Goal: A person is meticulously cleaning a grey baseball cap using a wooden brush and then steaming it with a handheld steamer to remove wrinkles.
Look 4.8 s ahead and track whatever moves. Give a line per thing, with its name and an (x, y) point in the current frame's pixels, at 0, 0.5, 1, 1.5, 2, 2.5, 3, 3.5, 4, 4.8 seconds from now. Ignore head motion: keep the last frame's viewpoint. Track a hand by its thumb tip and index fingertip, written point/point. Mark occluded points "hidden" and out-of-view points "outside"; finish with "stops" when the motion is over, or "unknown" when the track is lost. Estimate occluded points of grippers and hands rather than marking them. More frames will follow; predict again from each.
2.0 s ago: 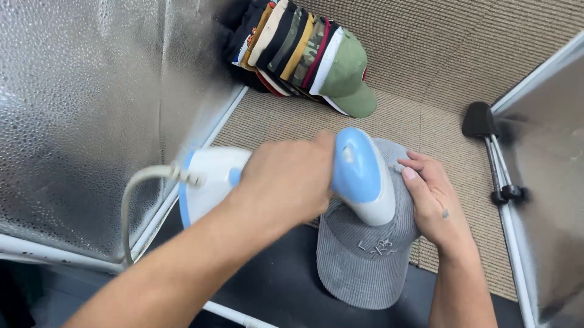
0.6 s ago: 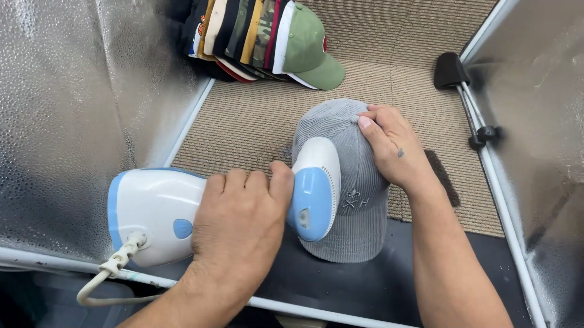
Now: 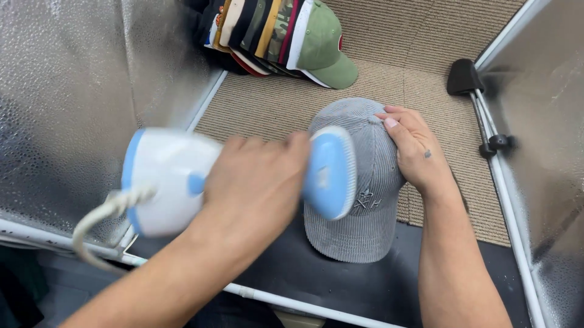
white and blue handheld steamer: (242, 180) (282, 155) (235, 185) (275, 86) (230, 168) (261, 118) (252, 76) (303, 52) (288, 61) (234, 136)
left hand: (283, 171)/(290, 154) (316, 143)/(319, 123) (264, 184)/(246, 156) (303, 94)/(296, 85) (257, 170)/(256, 160) (281, 123)/(279, 125) (284, 86)/(282, 78) (327, 66)/(329, 63) (313, 74)/(312, 65) (253, 120)/(235, 121)
right hand: (391, 120)/(375, 117) (389, 125)/(374, 126) (386, 127)/(375, 123) (382, 125)/(372, 121) (384, 128)/(374, 123) (385, 129)/(375, 123) (382, 132)/(373, 123) (365, 133)/(399, 104) (365, 138)/(404, 106) (386, 146)/(407, 127)

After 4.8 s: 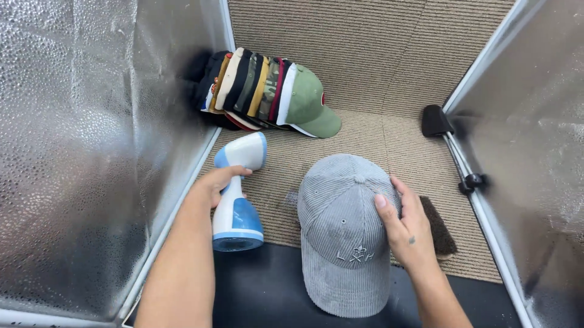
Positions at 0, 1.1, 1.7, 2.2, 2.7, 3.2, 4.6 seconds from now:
white and blue handheld steamer: (235, 190) (207, 161) (202, 163) (202, 163) (202, 163) (205, 166) (248, 195)
grey corduroy baseball cap: (347, 232) (347, 232) (350, 225) (365, 209) (352, 197) (350, 203) (363, 201)
left hand: (252, 174)/(234, 174) (224, 157)/(197, 151) (298, 148)/(317, 158) (334, 249)/(305, 228) (359, 273)/(324, 245) (230, 172)/(180, 163) (279, 198)/(264, 167)
right hand: (379, 197)/(394, 176) (376, 248)/(408, 214) (365, 280)/(399, 238) (393, 164)/(384, 153) (370, 160)/(362, 151) (347, 186)/(355, 150) (364, 148)/(359, 155)

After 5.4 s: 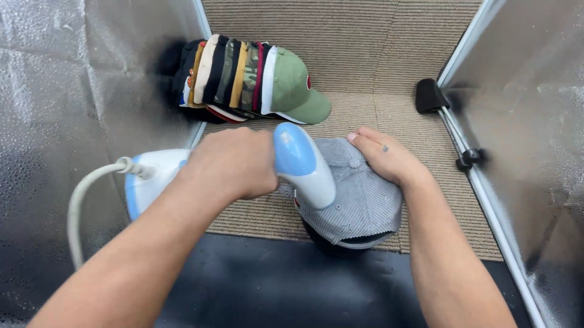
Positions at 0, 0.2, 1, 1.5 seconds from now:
white and blue handheld steamer: (233, 171) (240, 181) (287, 205) (248, 233)
left hand: (268, 173)/(258, 160) (268, 179)/(268, 161) (330, 198)/(336, 199) (287, 218)/(294, 211)
right hand: (348, 138)/(343, 146) (349, 137)/(344, 146) (355, 138)/(351, 156) (351, 138)/(340, 148)

